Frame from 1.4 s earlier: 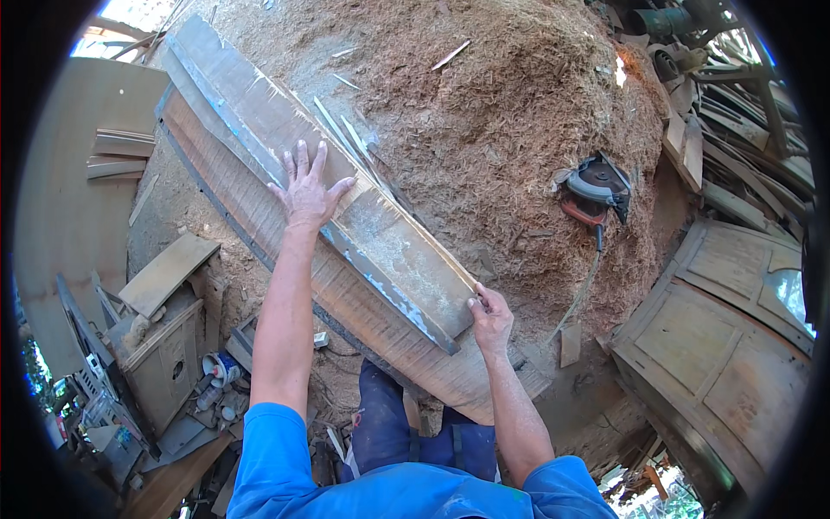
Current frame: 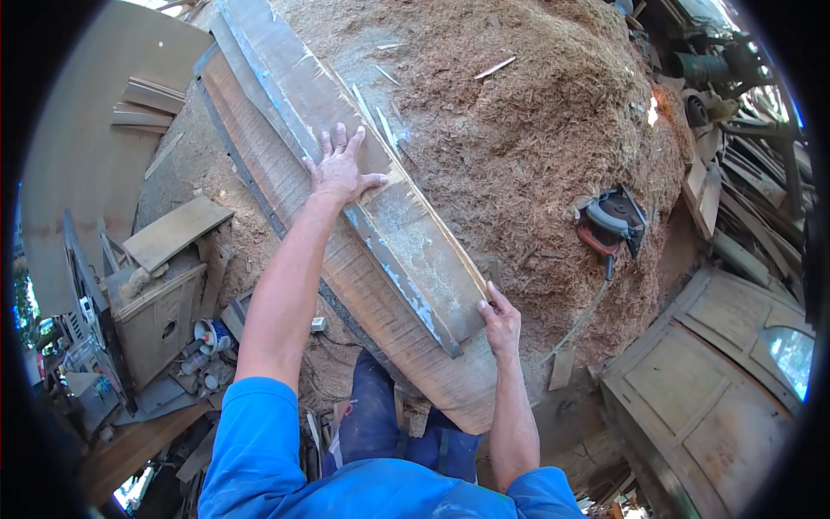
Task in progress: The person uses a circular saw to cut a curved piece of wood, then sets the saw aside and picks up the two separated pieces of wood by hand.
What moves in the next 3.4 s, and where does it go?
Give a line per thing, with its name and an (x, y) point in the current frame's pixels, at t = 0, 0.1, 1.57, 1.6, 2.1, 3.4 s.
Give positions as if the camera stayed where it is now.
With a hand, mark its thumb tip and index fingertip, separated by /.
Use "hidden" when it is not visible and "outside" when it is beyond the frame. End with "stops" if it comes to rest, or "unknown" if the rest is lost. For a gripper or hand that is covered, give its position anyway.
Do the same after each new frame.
red and grey circular saw: (610, 223) (610, 223) (629, 278) (630, 283) (568, 410) (458, 353)
right hand: (478, 305)/(490, 284) (478, 305)/(489, 284) (616, 274)/(622, 268) (621, 281)/(626, 275) (586, 420)/(592, 409) (478, 405)/(496, 367)

